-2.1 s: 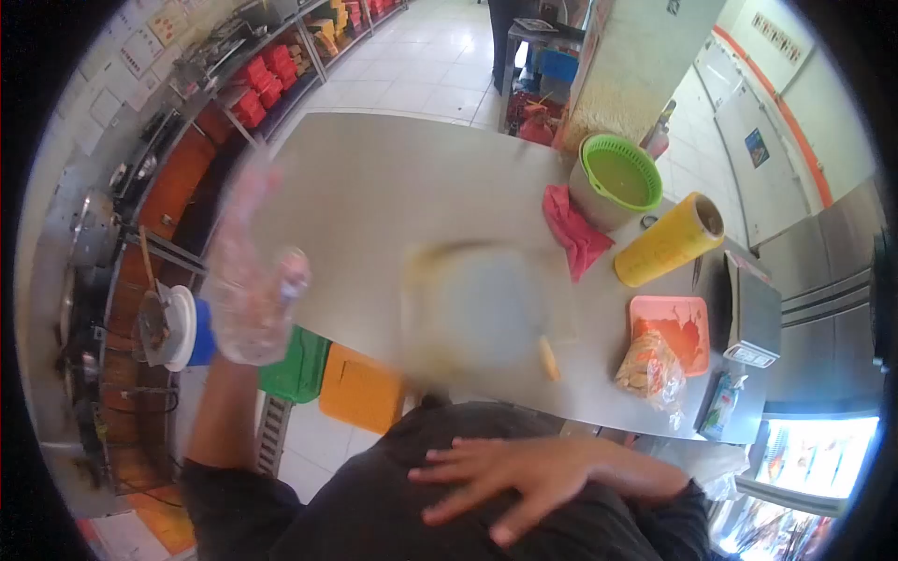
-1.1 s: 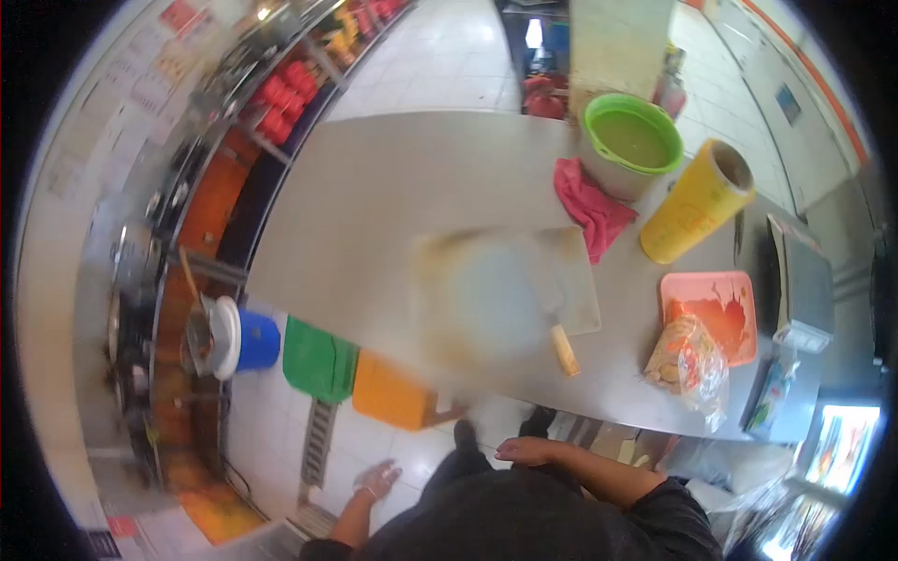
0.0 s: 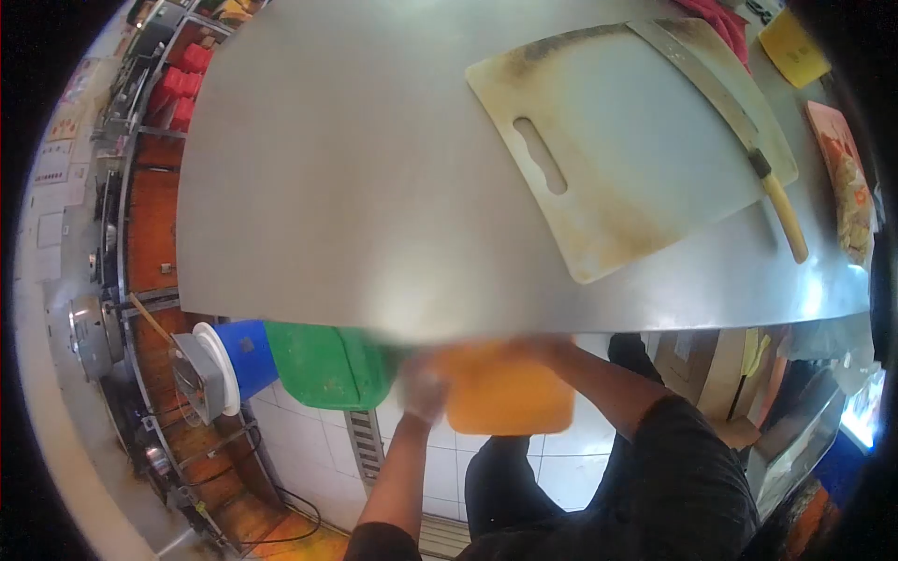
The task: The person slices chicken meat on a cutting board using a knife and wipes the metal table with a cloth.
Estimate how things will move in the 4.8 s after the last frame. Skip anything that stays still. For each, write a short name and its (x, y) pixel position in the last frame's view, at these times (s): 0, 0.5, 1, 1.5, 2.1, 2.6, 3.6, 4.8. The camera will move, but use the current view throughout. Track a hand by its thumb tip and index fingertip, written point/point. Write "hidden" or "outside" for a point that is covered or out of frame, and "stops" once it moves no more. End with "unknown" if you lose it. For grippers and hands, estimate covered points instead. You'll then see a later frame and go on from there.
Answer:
orange plastic stool: (505, 388) (613, 395) hidden hidden hidden hidden hidden hidden
large knife with wooden handle: (732, 126) (732, 126) (732, 126) (732, 126) (732, 126) (732, 126) (714, 169) (715, 142)
stained white cutting board: (631, 144) (631, 144) (631, 144) (631, 144) (631, 144) (631, 144) (627, 137) (655, 130)
left hand: (452, 365)/(443, 341) (564, 318)/(552, 300) (604, 198)/(590, 180) (577, 182)/(570, 164) unknown
right hand: (502, 338)/(508, 324) (631, 289)/(633, 282) (665, 216)/(665, 215) (648, 207)/(648, 204) unknown

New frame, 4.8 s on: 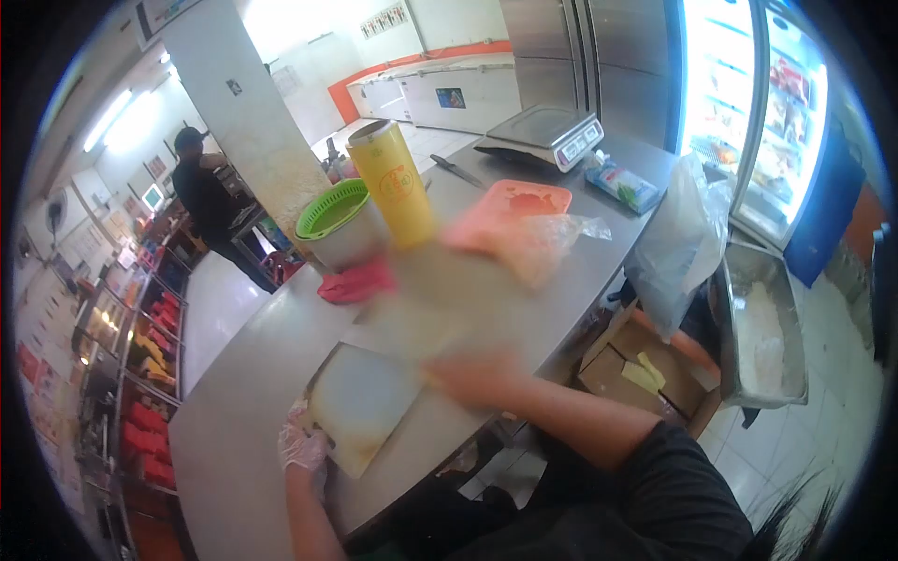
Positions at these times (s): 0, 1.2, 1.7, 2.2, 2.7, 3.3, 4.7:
large knife with wooden handle: (414, 351) (671, 291) (638, 285) (629, 281) (602, 282) (457, 382) (449, 374)
piece of chicken meat: hidden hidden hidden (499, 269) (378, 307) (375, 386) (360, 391)
left hand: (317, 428)/(303, 407) (537, 264)/(520, 254) (503, 254)/(498, 247) (482, 255)/(472, 242) (369, 291)/(368, 283) (344, 402)/(338, 396) (337, 404)/(333, 388)
right hand: (447, 377)/(445, 357) (670, 338)/(675, 339) (639, 338)/(646, 338) (627, 341)/(635, 339) (602, 355)/(610, 348) (479, 424)/(472, 394) (457, 426)/(458, 402)

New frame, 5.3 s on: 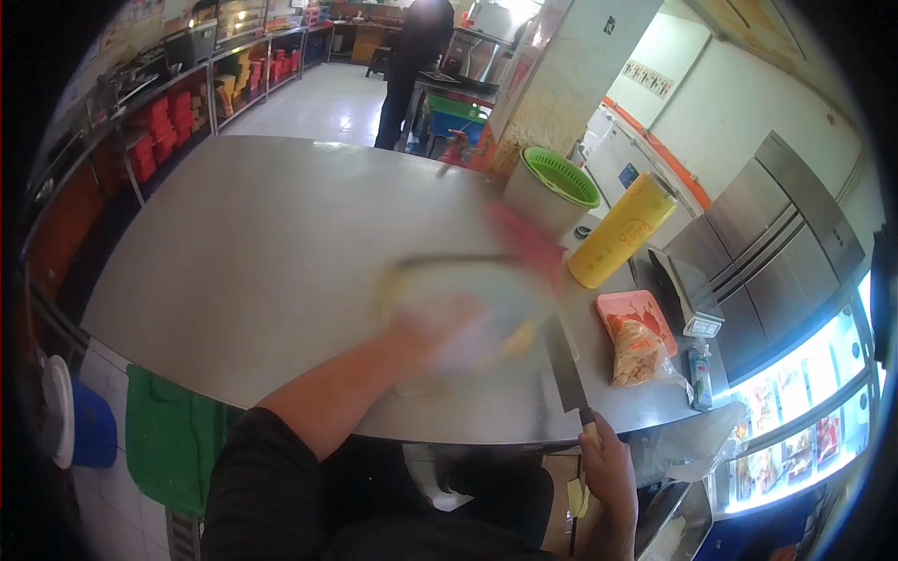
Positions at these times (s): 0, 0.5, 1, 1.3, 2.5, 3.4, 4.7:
large knife with wooden handle: (570, 381) (551, 378) (525, 356) (521, 350) (522, 376) (569, 351) (594, 340)
piece of chicken meat: (505, 342) (508, 345) (496, 344) (487, 340) (492, 335) (477, 342) (499, 356)
left hand: (477, 336)/(467, 322) (481, 351)/(469, 336) (483, 344)/(473, 332) (488, 343)/(480, 332) (479, 336)/(475, 331) (475, 332)/(457, 316) (496, 337)/(499, 328)
right hand: (587, 437)/(594, 412) (567, 431)/(576, 402) (544, 417)/(550, 396) (538, 406)/(549, 395) (552, 426)/(555, 418) (574, 393)/(584, 392) (584, 376)/(584, 379)

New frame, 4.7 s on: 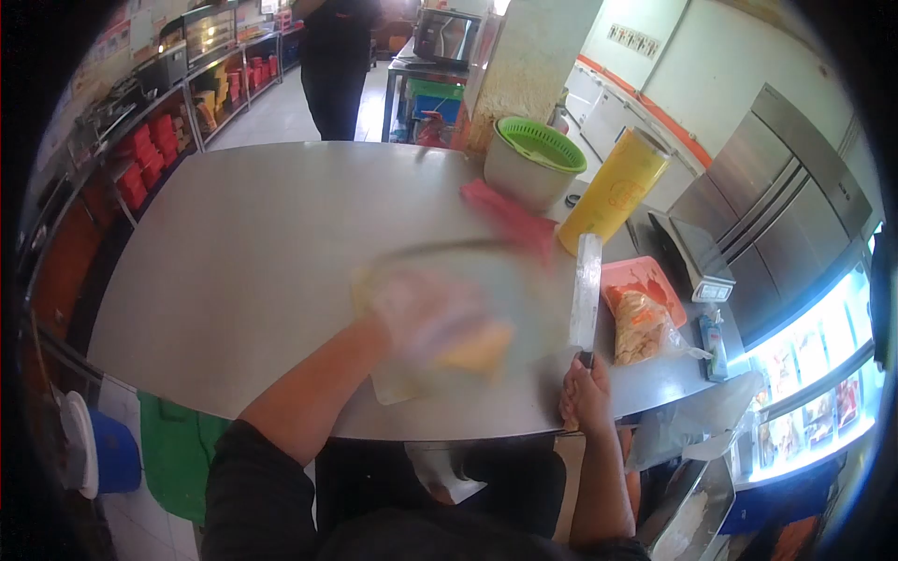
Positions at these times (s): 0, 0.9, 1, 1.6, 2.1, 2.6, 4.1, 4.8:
piece of chicken meat: (473, 348) (469, 335) (466, 342) (440, 293) (480, 356) (465, 333) (455, 342) (453, 331)
left hand: (467, 328)/(472, 317) (459, 314)/(453, 319) (457, 315)/(451, 317) (440, 287)/(436, 266) (469, 346)/(474, 326) (448, 326)/(444, 314) (449, 311)/(437, 308) (441, 325)/(435, 311)

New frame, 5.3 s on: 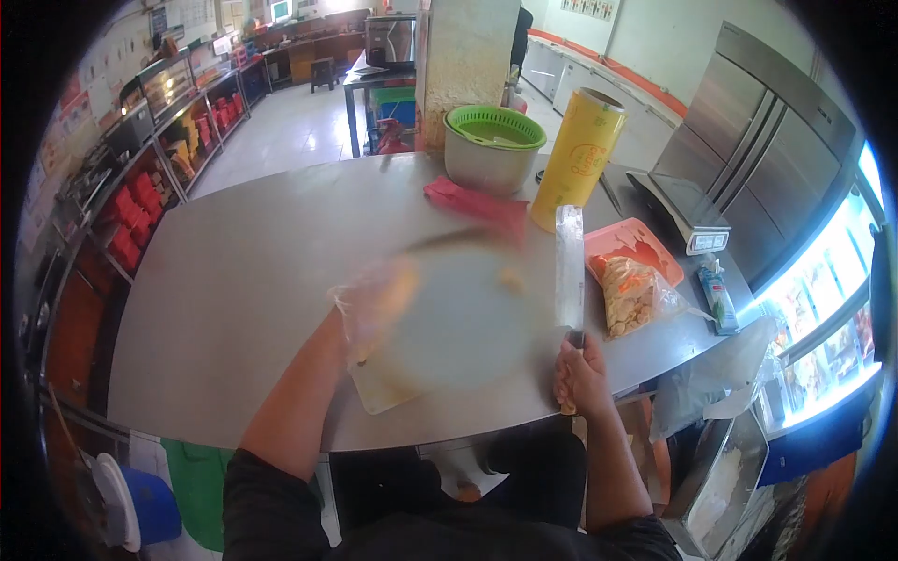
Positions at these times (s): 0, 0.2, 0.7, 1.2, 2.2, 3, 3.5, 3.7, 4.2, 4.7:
large knife with wooden handle: (568, 293) (568, 292) (565, 294) (567, 297) (524, 330) (479, 307) (462, 285) (499, 323) (511, 344) (516, 331)
piece of chicken meat: (394, 296) (445, 304) (422, 334) (431, 313) (439, 338) (427, 348) (429, 343) (428, 343) (426, 335) (427, 348)
left hand: (406, 280)/(408, 293) (428, 291)/(436, 300) (423, 304)/(417, 311) (426, 273)/(434, 293) (410, 322)/(409, 314) (445, 322)/(441, 314) (447, 316)/(444, 308) (442, 312)/(438, 306) (433, 311)/(429, 297) (438, 330)/(434, 316)
right hand: (565, 343)/(565, 346) (564, 342)/(565, 346) (560, 344)/(563, 347) (560, 345)/(563, 349) (541, 377)/(555, 372) (498, 363)/(508, 358) (489, 327)/(491, 321) (535, 388)/(539, 381) (538, 398)/(554, 393) (539, 369)/(557, 364)

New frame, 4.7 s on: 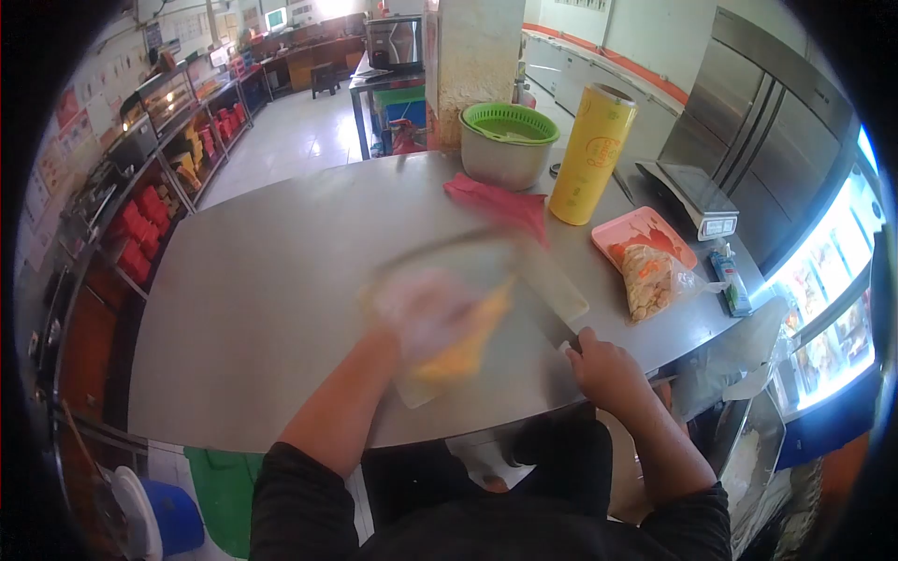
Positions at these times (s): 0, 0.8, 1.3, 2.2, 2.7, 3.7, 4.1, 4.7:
large knife with wooden handle: (549, 318) (480, 267) (560, 347) (563, 330) (508, 337) (538, 330) (543, 328) (522, 307)
piece of chicken meat: (464, 339) (460, 336) (460, 336) (457, 331) (445, 339) (456, 325) (451, 327) (450, 320)
left hand: (475, 321)/(468, 308) (444, 315)/(443, 305) (434, 309)/(424, 302) (462, 280)/(471, 284) (434, 283)/(433, 282) (414, 296)/(418, 290) (416, 287)/(415, 277) (415, 290)/(408, 285)
right hand: (573, 353)/(588, 347) (511, 296)/(516, 291) (593, 379)/(609, 371) (585, 370)/(601, 368) (541, 377)/(558, 372) (563, 366)/(580, 364) (566, 365)/(583, 362) (538, 334)/(556, 332)

